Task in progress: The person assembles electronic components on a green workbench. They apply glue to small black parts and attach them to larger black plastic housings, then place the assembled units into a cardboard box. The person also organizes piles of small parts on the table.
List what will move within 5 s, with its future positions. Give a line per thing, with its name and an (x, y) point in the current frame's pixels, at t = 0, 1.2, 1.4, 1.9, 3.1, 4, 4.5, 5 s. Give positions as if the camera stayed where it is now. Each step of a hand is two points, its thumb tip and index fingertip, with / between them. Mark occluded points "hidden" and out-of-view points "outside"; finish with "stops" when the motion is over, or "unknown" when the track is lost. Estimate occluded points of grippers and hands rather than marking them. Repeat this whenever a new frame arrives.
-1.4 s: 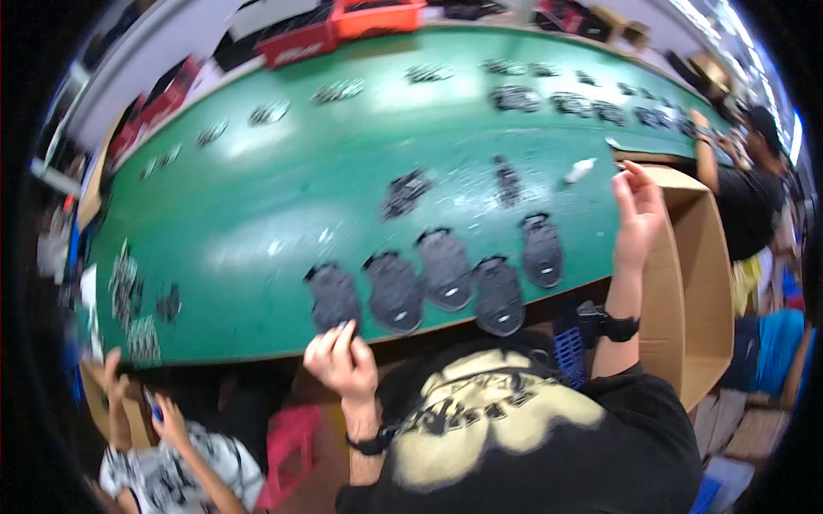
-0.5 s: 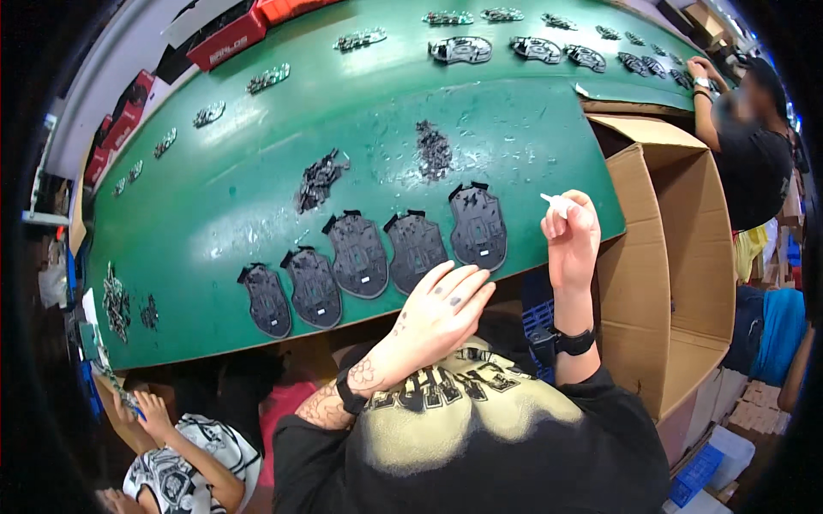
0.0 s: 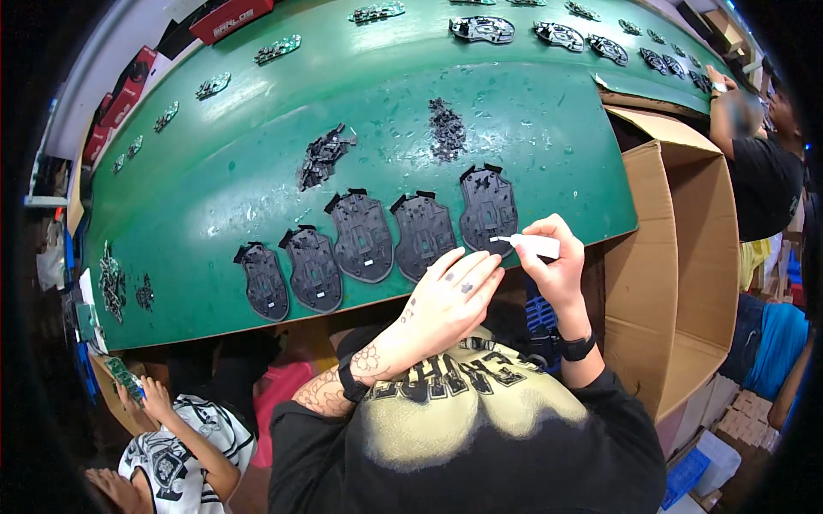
small white glue bottle: (535, 245) (493, 273) (476, 278) (479, 272) (415, 266) (361, 293) (302, 296) (294, 307)
left hand: (482, 304)/(500, 274) (458, 324)/(471, 302) (441, 315)/(448, 295) (442, 312)/(448, 291) (391, 306)/(390, 288) (352, 325)/(350, 311) (304, 326)/(298, 313) (306, 329)/(297, 315)
right hand: (518, 245)/(526, 235) (475, 275)/(487, 260) (460, 280)/(469, 267) (464, 274)/(470, 262) (408, 270)/(411, 253) (365, 305)/(355, 285) (317, 304)/(298, 284) (308, 310)/(291, 295)

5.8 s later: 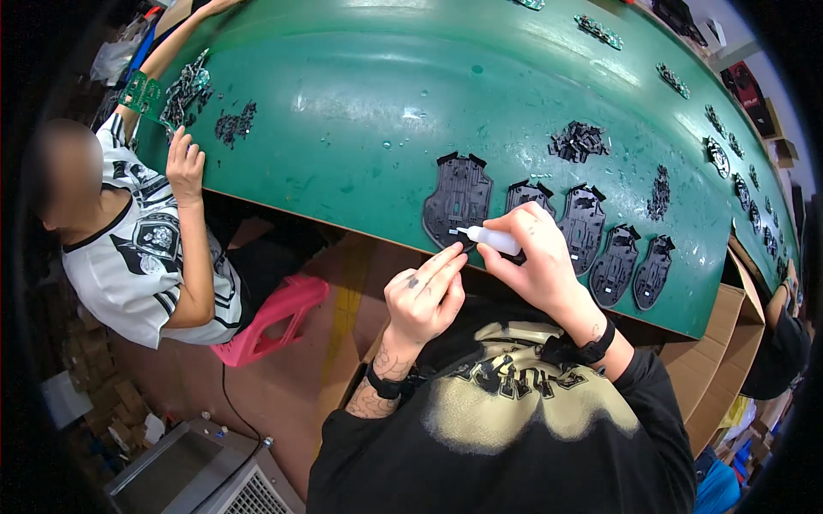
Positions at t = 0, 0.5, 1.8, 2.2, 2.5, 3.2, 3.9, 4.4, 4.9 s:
small white glue bottle: (494, 239) (477, 152) (430, 111) stops
black plastic mouse housing: (458, 202) (458, 202) (533, 171) (572, 171) (593, 175) (677, 121) (688, 122) stops
black plastic mouse housing: (527, 200) (527, 200) (527, 200) (527, 200) (527, 200) (527, 200) (473, 198) (486, 187) (531, 139)
left hand: (453, 271)/(461, 254) (460, 190)/(443, 141) (515, 154)/(490, 111) (557, 165)/(539, 117) (579, 164)/(565, 111) (495, 196)/(487, 158) (453, 181)/(443, 149) (467, 169)/(457, 140) (505, 132)/(483, 101)
right hand: (487, 250)/(494, 227) (517, 165)/(506, 133) (590, 140)/(590, 134) (583, 173)/(583, 162) (599, 174)/(590, 155) (680, 115)/(684, 107) (568, 129)/(568, 124) (567, 133)/(566, 126) (542, 146)/(541, 137)

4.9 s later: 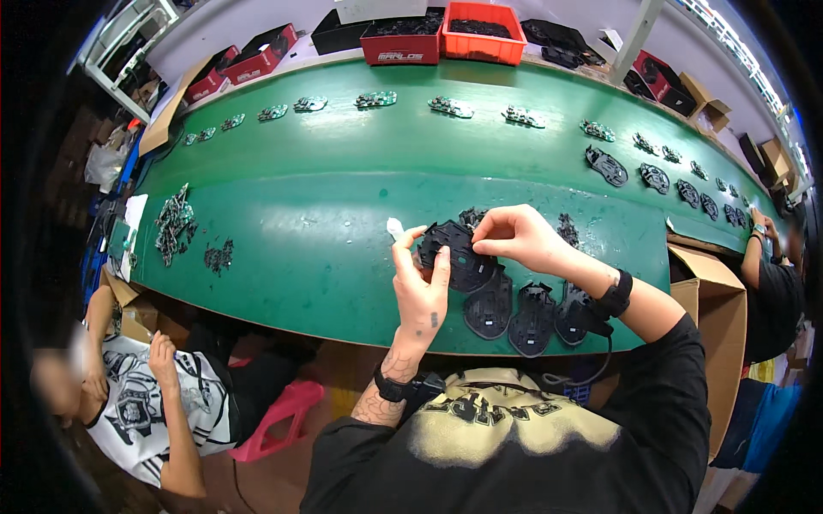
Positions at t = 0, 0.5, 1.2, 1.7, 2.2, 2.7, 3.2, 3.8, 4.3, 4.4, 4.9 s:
black plastic mouse housing: (458, 257) (519, 161) (532, 156) stops
black plastic mouse housing: (489, 306) (489, 306) (471, 306) (451, 283) (450, 276) (462, 268) (468, 142) stops
black plastic mouse housing: (532, 319) (532, 319) (532, 319) (532, 319) (532, 319) (532, 319) (532, 319) (469, 313) (430, 297) (429, 294) (432, 272)
left hand: (444, 250)/(422, 229) (477, 280)/(463, 245) (470, 287)/(463, 259) (440, 271)/(426, 246) (436, 264)/(423, 237) (443, 260)/(428, 226) (471, 331)/(479, 314) (448, 295)/(439, 271) (401, 286)/(394, 263) (400, 285)/(393, 262) (398, 272)/(383, 245)
right hand: (477, 251)/(476, 243) (522, 153)/(520, 146) (503, 238)/(500, 229) (487, 239)/(485, 235) (473, 267)/(467, 258) (466, 254)/(459, 249) (465, 133)/(468, 126) (473, 223)/(473, 215) (476, 231)/(482, 221) (481, 237)/(486, 228) (428, 237)/(421, 229)

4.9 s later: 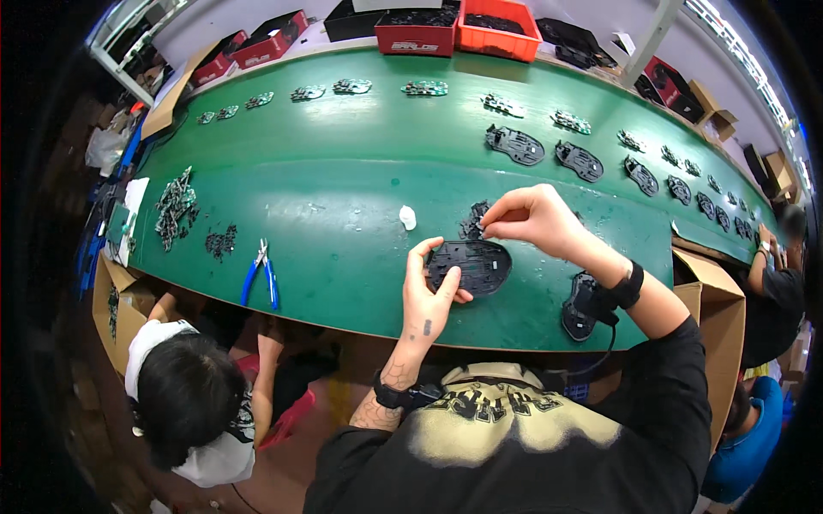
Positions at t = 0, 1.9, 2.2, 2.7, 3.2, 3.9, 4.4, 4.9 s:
black plastic mouse housing: (469, 267) (436, 129) stops
black plastic mouse housing: (580, 308) (580, 308) (537, 307) (513, 312) (503, 285) (374, 122) (346, 122) (405, 135)
left hand: (457, 269)/(439, 239) (530, 332)/(553, 311) (520, 339)/(533, 320) (503, 300)/(502, 275) (487, 282)/(479, 256) (353, 118)/(336, 106) (325, 118)/(305, 110) (482, 320)/(510, 307)
right hand: (494, 234)/(485, 226) (488, 205)/(481, 199) (489, 204)/(487, 197) (538, 246)/(533, 237) (517, 282)/(516, 274) (579, 256)/(582, 239) (689, 352)/(693, 344) (638, 380)/(634, 379)

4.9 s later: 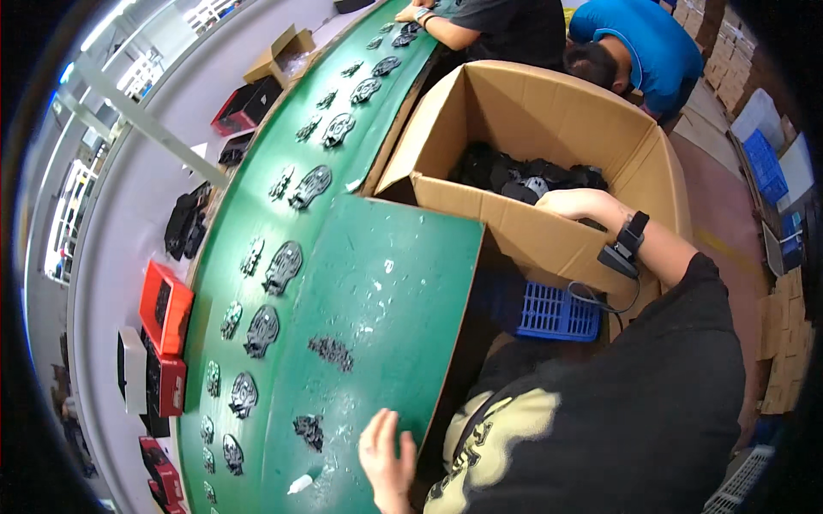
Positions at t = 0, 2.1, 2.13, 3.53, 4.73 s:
left hand: (402, 437)/(392, 416) (448, 403)/(431, 388) (447, 402)/(430, 386) (469, 392)/(467, 392) outside/(412, 511)
right hand: (537, 226)/(536, 225) (598, 232)/(596, 237) (597, 233)/(595, 238) (582, 257)/(580, 258) (602, 238)/(600, 238)

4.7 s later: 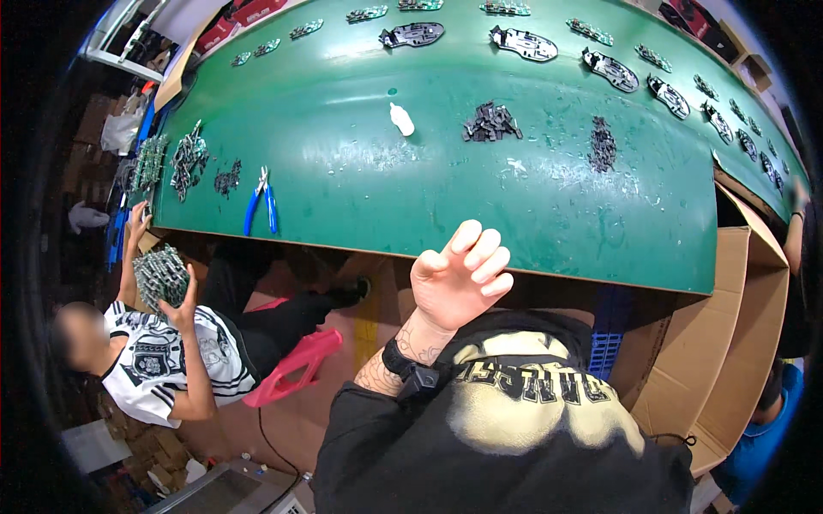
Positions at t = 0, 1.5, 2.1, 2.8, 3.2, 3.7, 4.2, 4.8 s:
black plastic mouse housing: hidden (605, 227) (474, 195) (490, 215) stops
black plastic mouse housing: hidden (612, 268) (614, 229) (579, 240) (599, 243) (581, 228) (562, 212) (562, 212)
black plastic mouse housing: hidden (599, 299) (610, 268) (602, 248) (626, 248) (647, 223) (612, 236) (596, 243)
left hand: (444, 259)/(448, 255) (583, 230)/(576, 200) (439, 186)/(425, 159) (510, 269)/(542, 247) (540, 283)/(565, 269) (560, 273)/(566, 264) (595, 287)/(620, 259) (590, 287)/(595, 276)
right hand: (649, 397)/(646, 395) (618, 256)/(618, 225) (623, 228)/(631, 205) (578, 224)/(577, 198) (620, 226)/(610, 206) (656, 256)/(663, 222) (624, 281)/(628, 277) (675, 385)/(672, 389)

